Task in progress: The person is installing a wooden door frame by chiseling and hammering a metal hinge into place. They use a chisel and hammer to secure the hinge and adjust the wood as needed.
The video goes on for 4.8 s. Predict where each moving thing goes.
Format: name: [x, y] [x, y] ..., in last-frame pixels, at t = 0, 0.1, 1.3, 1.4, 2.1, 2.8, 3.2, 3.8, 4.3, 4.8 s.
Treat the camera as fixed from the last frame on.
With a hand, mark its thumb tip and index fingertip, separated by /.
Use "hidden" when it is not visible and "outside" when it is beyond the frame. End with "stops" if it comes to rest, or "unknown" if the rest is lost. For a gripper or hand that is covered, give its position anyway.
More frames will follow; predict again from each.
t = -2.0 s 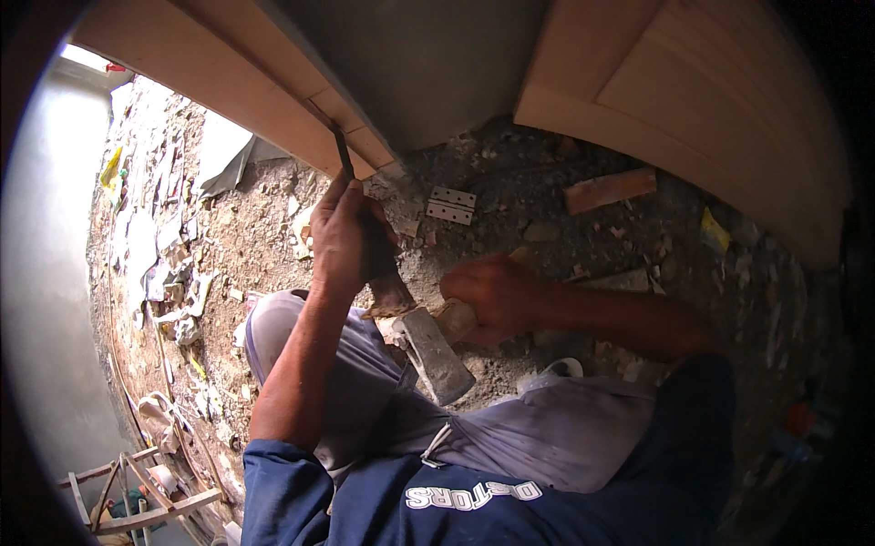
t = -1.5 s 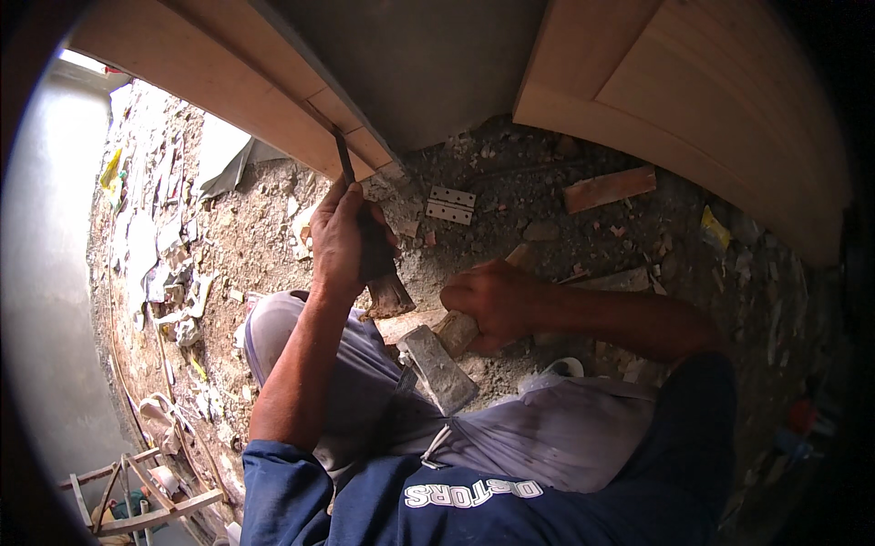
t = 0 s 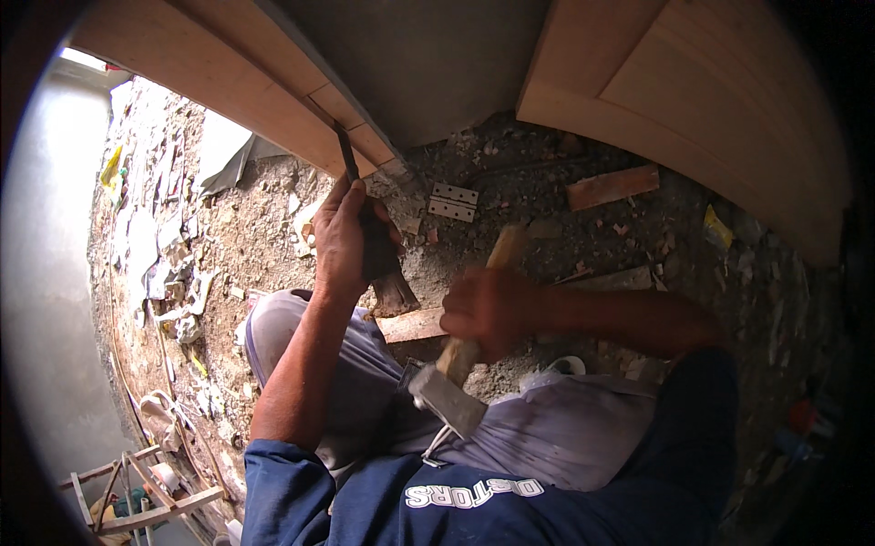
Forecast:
chisel with dark-wrapped wooden handle: [376, 244] [380, 242] [373, 243] [374, 244] [380, 242] [382, 240] [380, 238] [368, 236] [360, 230] [359, 229]
hammer with metal head and wooden handle: [463, 348] [476, 362] [456, 328] [455, 328] [474, 363] [462, 341] [463, 331] [468, 324] stops
left hand: [358, 183]/[369, 173] [362, 180]/[372, 178] [359, 180]/[366, 181] [362, 181]/[369, 182] [366, 182]/[374, 179] [365, 178]/[376, 178] [365, 180]/[372, 175] [350, 181]/[358, 157] [341, 169]/[352, 153] [338, 172]/[346, 148]
right hand: [464, 351]/[464, 329] [470, 362]/[464, 342] [466, 339]/[463, 303] [465, 339]/[462, 304] [472, 369]/[464, 351] [470, 331]/[459, 308] [472, 338]/[459, 307] stops

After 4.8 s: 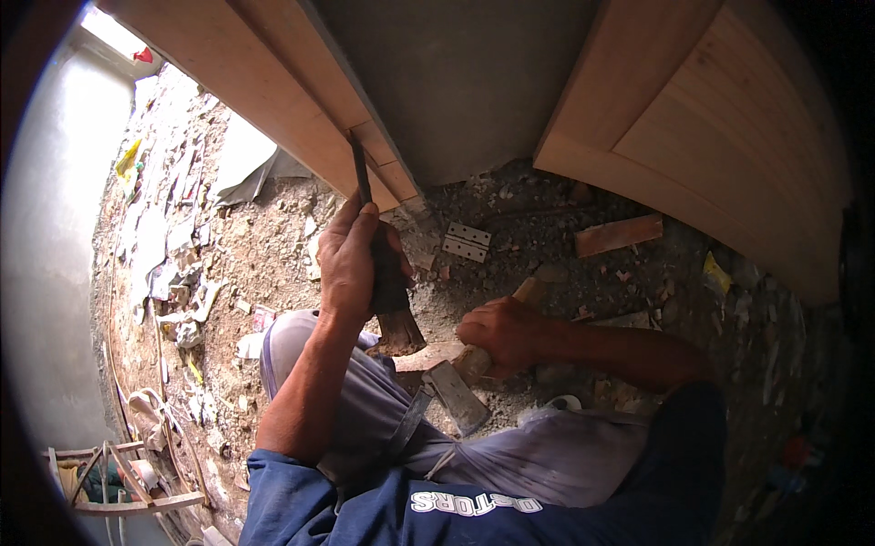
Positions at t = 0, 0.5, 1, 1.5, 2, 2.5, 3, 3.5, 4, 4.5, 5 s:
chisel with dark-wrapped wooden handle: [383, 263] [382, 264] [380, 265] [381, 265] [381, 264] [379, 262] [384, 266] [391, 273] stops
hammer with metal head and wooden handle: [476, 360] [475, 360] [475, 359] [473, 396] [450, 356] [463, 371] [465, 372] stops
left hand: [369, 207]/[376, 184] [369, 208]/[378, 184] [368, 207]/[378, 194] [369, 203]/[379, 195] [368, 200]/[378, 193] [367, 201]/[373, 181] [369, 207]/[375, 185] [379, 218]/[387, 205] stops
right hand: [476, 374]/[470, 340] [478, 372]/[470, 338] [478, 369]/[473, 338] [467, 398]/[461, 370] [465, 386]/[460, 358] [466, 377]/[462, 345] [465, 387]/[462, 351] [469, 387]/[461, 349] [470, 385]/[463, 348] [469, 385]/[463, 347] [472, 375]/[461, 345]

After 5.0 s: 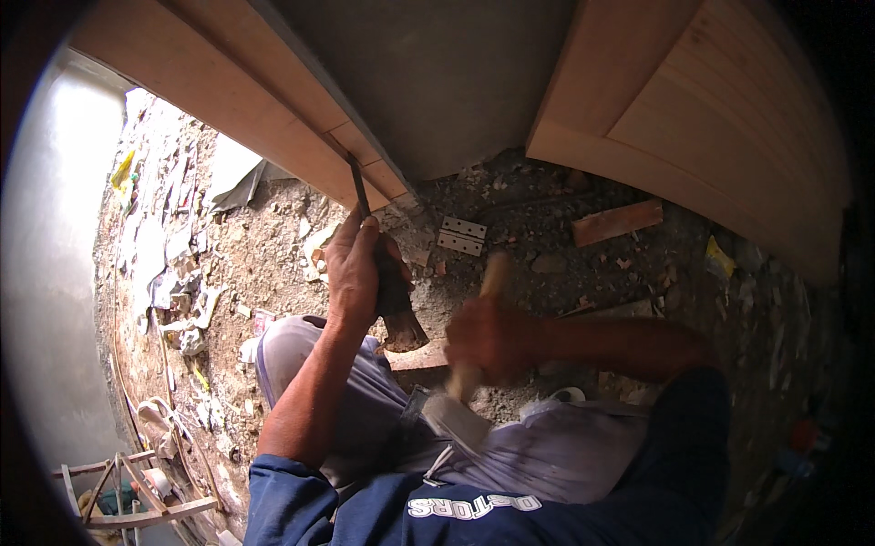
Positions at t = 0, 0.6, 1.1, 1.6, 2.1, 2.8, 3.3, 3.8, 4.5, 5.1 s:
hammer with metal head and wooden handle: [468, 370] [463, 356] [465, 368] [466, 363] [465, 362] [465, 361] [469, 369] [458, 345] [467, 362] [466, 360]
left hand: [370, 218]/[373, 198] [375, 220]/[373, 197] [373, 219]/[379, 202] [374, 220]/[383, 208] [376, 221]/[382, 206] [376, 221]/[387, 213] [376, 221]/[384, 207] [376, 219]/[384, 207] [378, 220]/[389, 215] [376, 220]/[386, 222]
right hand: [470, 373]/[457, 344] [470, 366]/[462, 334] [467, 380]/[465, 344] [468, 381]/[465, 342] [466, 381]/[465, 341] [468, 377]/[465, 341] [473, 371]/[462, 346] [477, 357]/[466, 328] [473, 369]/[465, 338] [471, 369]/[465, 339]

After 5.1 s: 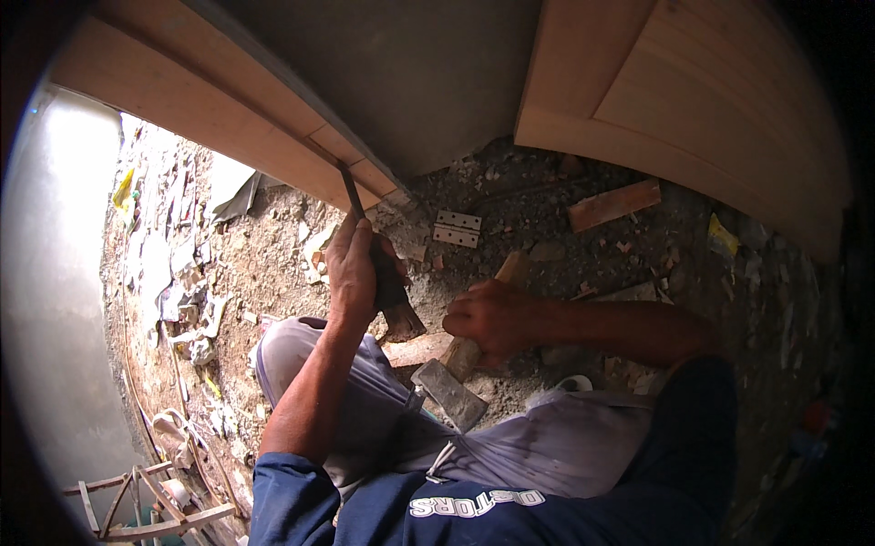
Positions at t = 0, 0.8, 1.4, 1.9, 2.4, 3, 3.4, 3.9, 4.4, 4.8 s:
chisel with dark-wrapped wooden handle: [386, 272] [386, 271] [385, 272] [387, 268] [400, 254] [420, 262] [413, 247] [425, 183] [480, 115] [463, 108]
hammer with metal head and wooden handle: [465, 354] [465, 353] [473, 372] [458, 333] [452, 309] [493, 293] [509, 285] [556, 173] [583, 121] [578, 148]
left hand: [366, 219]/[376, 220] [365, 220]/[375, 213] [366, 219]/[377, 216] [366, 219]/[377, 214] [380, 224]/[378, 203] [395, 261]/[400, 253] [452, 309]/[479, 265] [472, 202]/[482, 160] [487, 138]/[500, 86] [468, 127]/[480, 79]
right hand: [471, 362]/[462, 332] [472, 361]/[460, 331] [475, 372]/[466, 352] [473, 337]/[459, 312] [433, 335]/[426, 298] [474, 335]/[478, 282] [514, 316]/[505, 254] [527, 186]/[539, 150] [547, 110]/[551, 89] [554, 141]/[549, 130]

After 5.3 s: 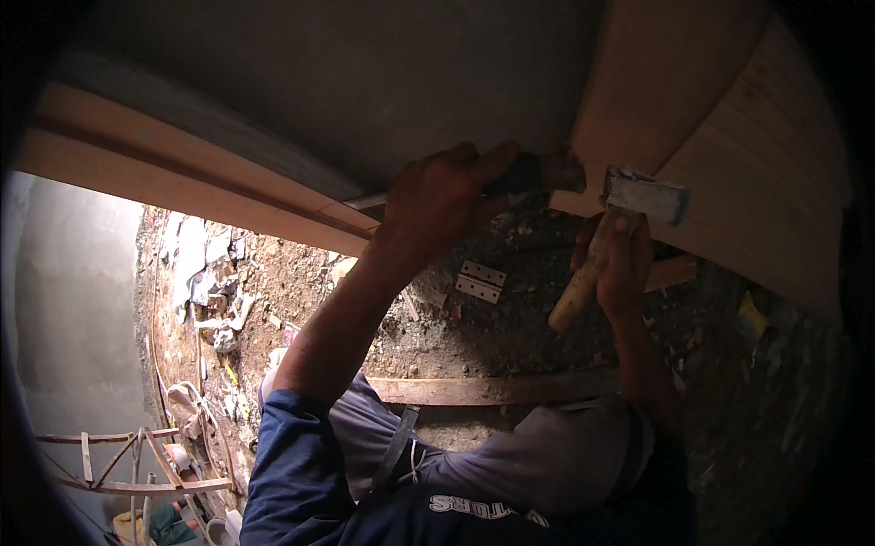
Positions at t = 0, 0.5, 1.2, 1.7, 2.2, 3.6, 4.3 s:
hammer with metal head and wooden handle: [612, 236] [630, 228] [611, 226] [606, 229] [634, 251] [593, 239] [592, 235]
right hand: [623, 215]/[601, 199] [625, 207]/[602, 201] [614, 192]/[591, 197] [622, 195]/[599, 203] [650, 228]/[624, 225] [622, 216]/[602, 220] [606, 215]/[588, 221]

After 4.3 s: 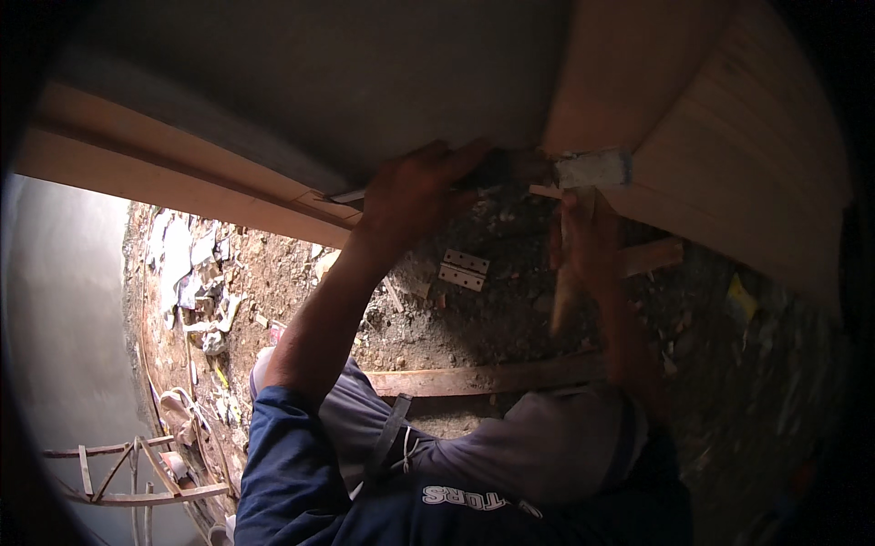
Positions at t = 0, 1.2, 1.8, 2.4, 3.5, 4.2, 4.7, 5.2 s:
chisel with dark-wrapped wooden handle: [468, 175] [449, 212] [475, 199] [471, 199] [475, 188] [478, 211] [475, 206] [470, 191]
hammer with metal head and wooden handle: [578, 216] [625, 257] [617, 259] [579, 245] [573, 246] [618, 259] [608, 261] [627, 250]
left hand: [472, 197]/[487, 142] [471, 219]/[495, 182] [488, 223]/[501, 166] [485, 221]/[501, 168] [480, 207]/[495, 158] [486, 235]/[512, 184] [473, 229]/[498, 174] [476, 214]/[492, 160]
right hand: [592, 194]/[573, 202] [630, 236]/[607, 237] [625, 238]/[603, 238] [602, 225]/[584, 226] [602, 220]/[585, 227] [623, 238]/[600, 240] [613, 240]/[593, 242] [634, 227]/[603, 229]

